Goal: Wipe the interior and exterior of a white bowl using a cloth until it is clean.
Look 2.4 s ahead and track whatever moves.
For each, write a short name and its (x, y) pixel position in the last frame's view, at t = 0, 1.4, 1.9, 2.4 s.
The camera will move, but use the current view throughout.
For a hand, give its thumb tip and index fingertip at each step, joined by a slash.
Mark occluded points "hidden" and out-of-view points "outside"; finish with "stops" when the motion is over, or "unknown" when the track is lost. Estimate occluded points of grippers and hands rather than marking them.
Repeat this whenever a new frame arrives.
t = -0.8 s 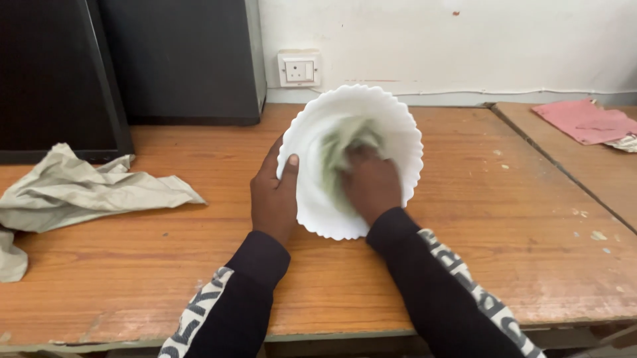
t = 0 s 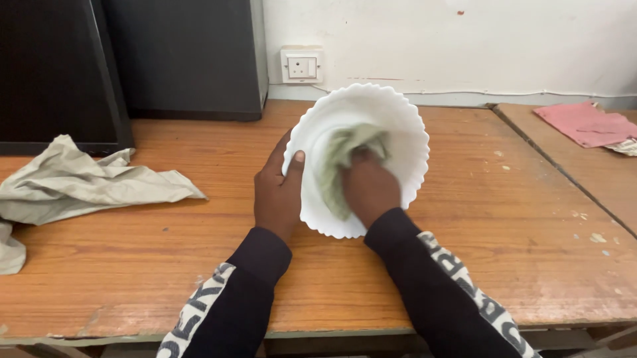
green checkered cloth: (345, 159) (306, 175) (316, 152) (363, 163)
left hand: (301, 154)/(296, 130) (291, 155)/(287, 129) (284, 148)/(288, 131) (286, 148)/(294, 129)
right hand: (336, 176)/(346, 163) (312, 194)/(307, 189) (307, 186)/(305, 181) (369, 174)/(375, 167)

